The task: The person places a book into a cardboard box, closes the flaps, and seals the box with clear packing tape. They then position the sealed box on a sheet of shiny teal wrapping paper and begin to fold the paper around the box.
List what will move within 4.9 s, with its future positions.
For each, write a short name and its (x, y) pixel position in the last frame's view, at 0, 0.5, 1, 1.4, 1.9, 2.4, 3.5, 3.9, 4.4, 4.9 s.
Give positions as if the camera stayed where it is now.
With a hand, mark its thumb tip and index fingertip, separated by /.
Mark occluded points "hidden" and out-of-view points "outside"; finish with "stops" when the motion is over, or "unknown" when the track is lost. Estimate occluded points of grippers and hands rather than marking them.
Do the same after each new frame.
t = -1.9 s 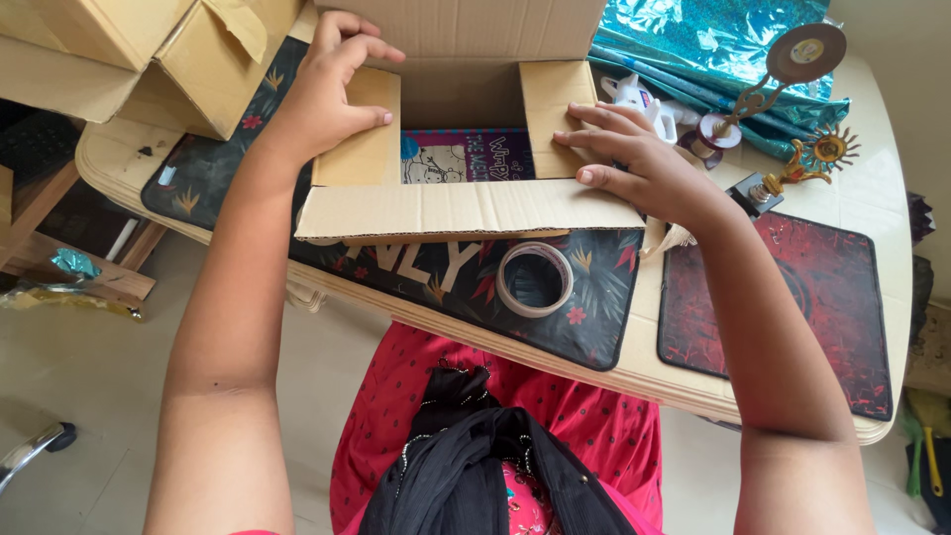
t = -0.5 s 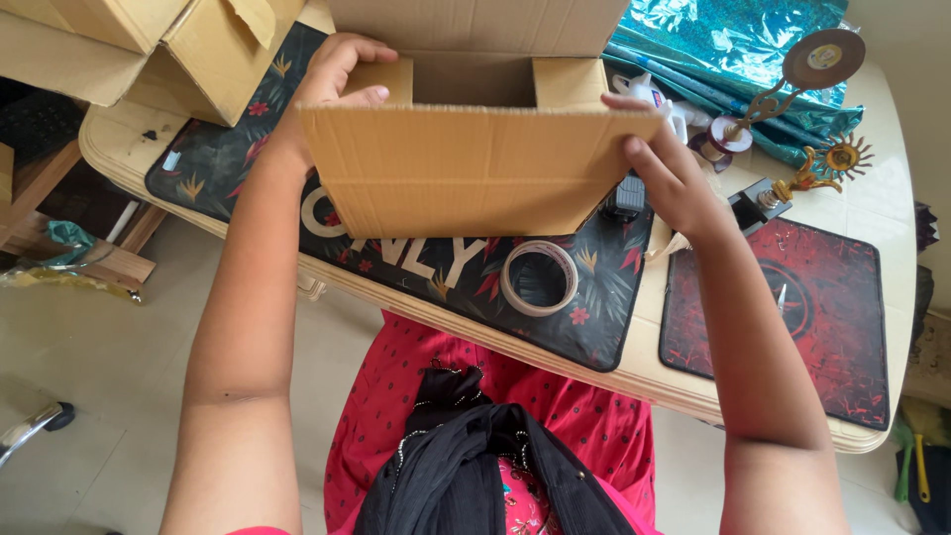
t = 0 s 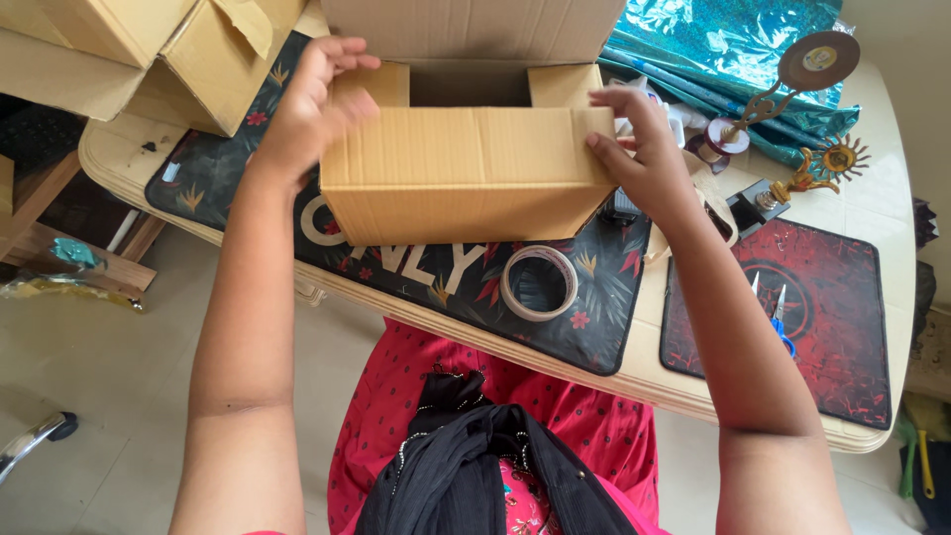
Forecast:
plain brown cardboard box: (464, 146) (469, 143) (471, 149) (470, 151) (469, 145) (470, 148) (467, 149) (473, 153) (475, 170) (469, 151)
roll of clear packing tape: (538, 282) (538, 282) (538, 282) (538, 282) (538, 282) (538, 282) (538, 282) (538, 282) (537, 284) (542, 225)
left hand: (372, 107)/(365, 47) (400, 141)/outside (413, 148)/(384, 92) (405, 161)/(384, 115) (372, 110)/(366, 67) (374, 111)/(379, 87) (386, 102)/(360, 49) (457, 162)/(434, 101) (486, 189)/(448, 113) (498, 192)/(460, 107)
right hand: (591, 137)/(594, 94) (588, 139)/(582, 123) (586, 142)/(584, 123) (586, 144)/(584, 120) (577, 153)/(575, 113) (579, 154)/(574, 114) (575, 163)/(575, 124) (571, 160)/(578, 121) (531, 329)/(540, 284) (575, 282)/(582, 259)

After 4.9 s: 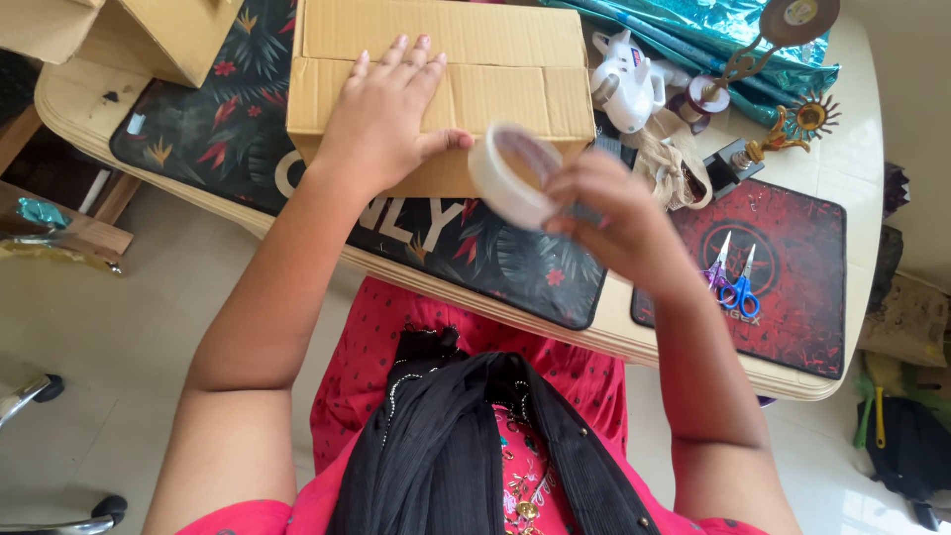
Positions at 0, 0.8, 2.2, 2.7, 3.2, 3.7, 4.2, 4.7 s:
roll of clear packing tape: (517, 175) (469, 5) (489, 43) (493, 42) (493, 42) (489, 40) (492, 43) (497, 37)
left hand: (475, 143)/(436, 51) (484, 40)/outside (469, 57)/(453, 59) (479, 62)/(458, 67) (477, 63)/(463, 59) (474, 64)/(471, 55) (478, 68)/(456, 63) (471, 51)/(473, 37)
right hand: (551, 234)/(558, 211) (496, 66)/(499, 53) (485, 76)/(491, 28) (492, 76)/(494, 28) (486, 80)/(492, 30) (491, 79)/(495, 29) (490, 80)/(494, 32) (492, 69)/(505, 23)

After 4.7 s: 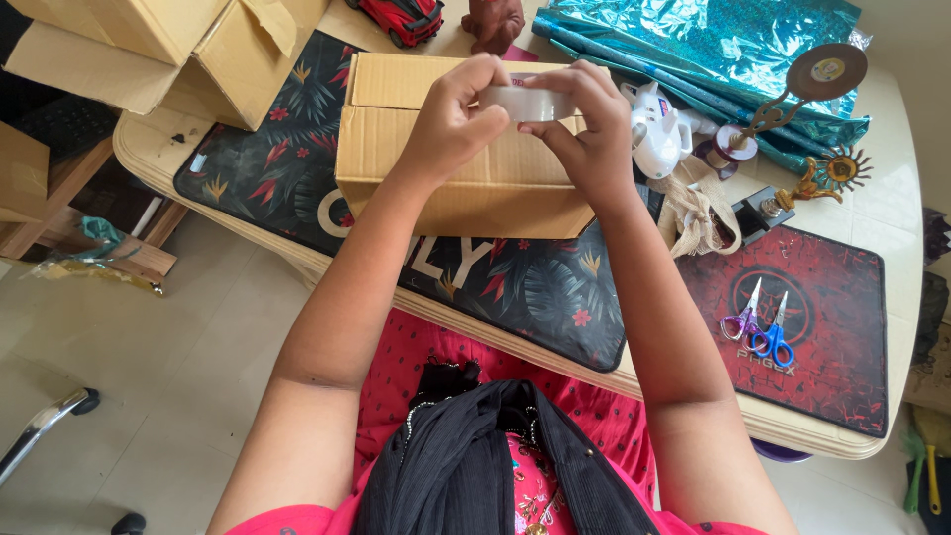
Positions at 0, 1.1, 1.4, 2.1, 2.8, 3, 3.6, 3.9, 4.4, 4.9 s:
roll of clear packing tape: (528, 100) (524, 119) stops
left hand: (502, 110)/(505, 98) (499, 96)/(523, 75) (498, 100)/(528, 77) stops
right hand: (521, 126)/(535, 87) (506, 145)/(543, 95) (507, 146)/(546, 97) (503, 153)/(555, 112) (505, 149)/(552, 105) (506, 153)/(560, 96) (506, 156)/(560, 108) (508, 152)/(554, 96) (508, 153)/(562, 99) (517, 140)/(553, 111)

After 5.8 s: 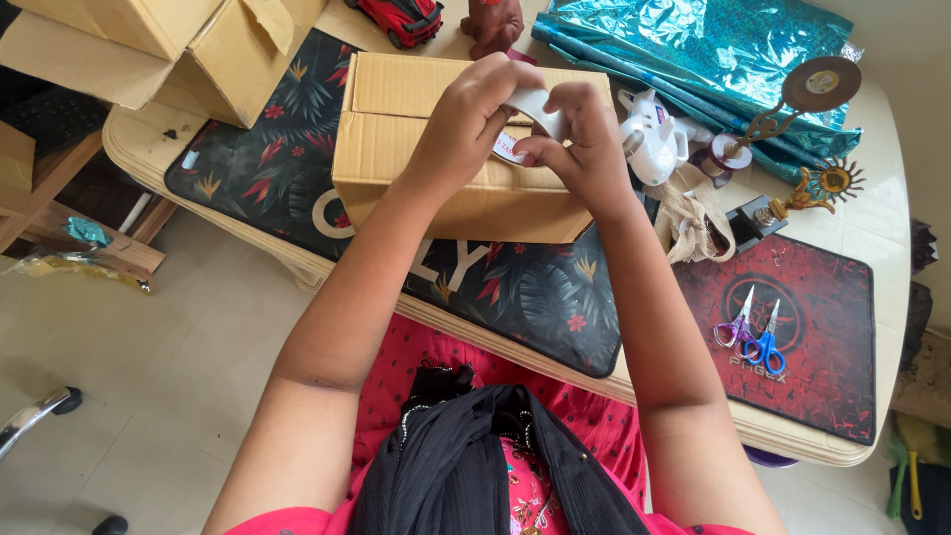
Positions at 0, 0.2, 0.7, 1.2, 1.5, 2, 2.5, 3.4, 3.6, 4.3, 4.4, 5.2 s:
right hand: (519, 144)/(552, 113) (521, 140)/(550, 115) (525, 137)/(553, 109) (523, 140)/(562, 129) (528, 136)/(550, 114) (534, 136)/(565, 113) (530, 136)/(573, 112) (558, 103)/(575, 67) (555, 103)/(578, 75) (571, 125)/(603, 93) (583, 131)/(621, 99) (548, 106)/(570, 78)

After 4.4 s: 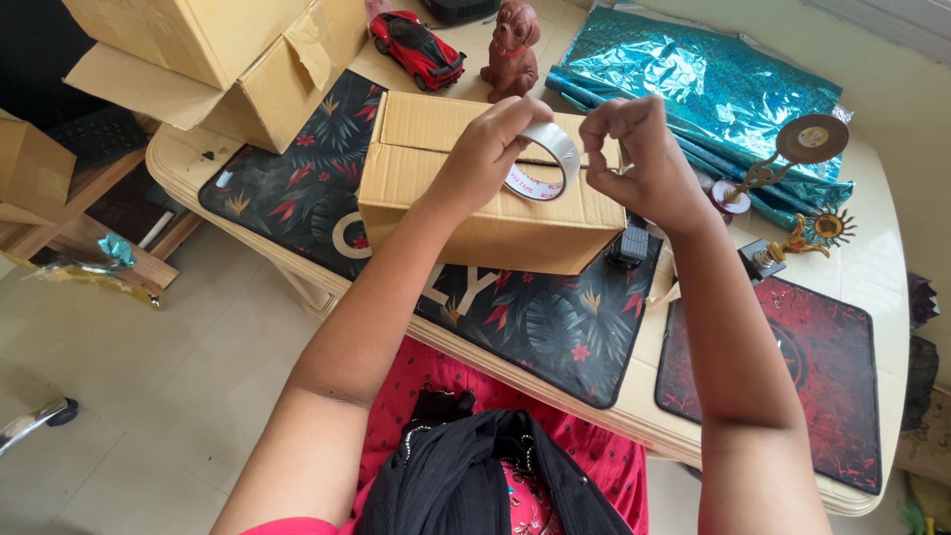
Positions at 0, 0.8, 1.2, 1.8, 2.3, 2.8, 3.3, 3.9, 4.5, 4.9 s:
roll of clear packing tape: (541, 160) (533, 155) (531, 146) (557, 162) (575, 159) (574, 160) (575, 147) (562, 128) (547, 86) (547, 117)
left hand: (532, 140)/(544, 118) (527, 130)/(535, 111) (520, 111)/(520, 119) (528, 148)/(547, 89) (598, 115)/(573, 76) (597, 72)/(578, 83) (598, 53)/(573, 64) (545, 27)/(529, 47) (455, 42)/(439, 71) (389, 66)/(378, 93)
right hand: (591, 160)/(626, 133) (560, 136)/(581, 111) (614, 138)/(680, 121) (634, 115)/(708, 77) (611, 79)/(676, 10) (601, 79)/(675, 7) (551, 146)/(677, 72) (545, 188)/(602, 96) (569, 97)/(585, 88) (546, 111)/(560, 83)

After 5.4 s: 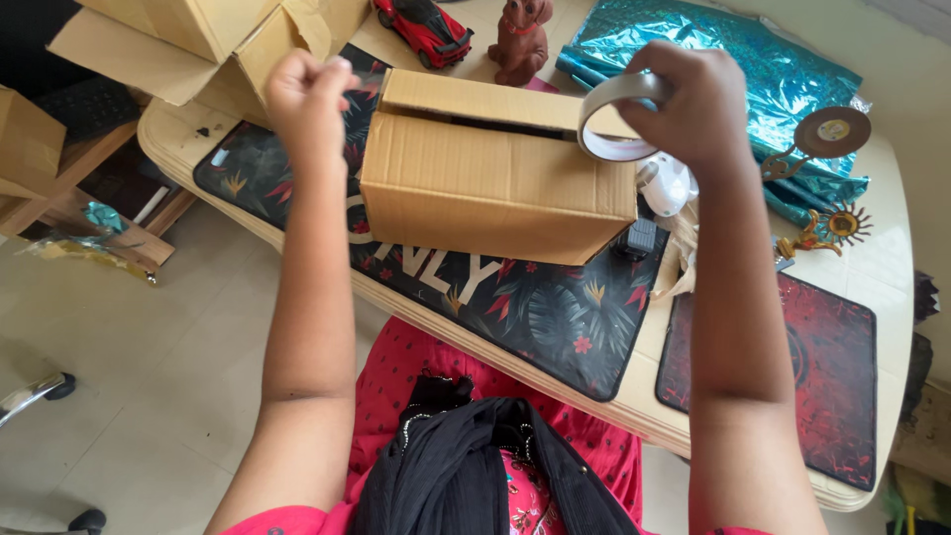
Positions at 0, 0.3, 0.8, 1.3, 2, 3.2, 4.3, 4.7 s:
roll of clear packing tape: (624, 117) (667, 130) (687, 142) (695, 134) (697, 131) (691, 129) (674, 113) (670, 120)
left hand: (340, 61)/(330, 87) (369, 74)/(357, 97) (370, 67)/(353, 94) (371, 76)/(349, 104) (379, 82)/(355, 116) (372, 81)/(356, 114) (353, 89)/(347, 117) (358, 99)/(353, 127)
right hand: (623, 104)/(638, 79) (662, 122)/(679, 96) (685, 134)/(692, 113) (706, 126)/(716, 89) (692, 120)/(708, 95) (674, 127)/(691, 100) (657, 110)/(667, 76) (671, 124)/(681, 94)

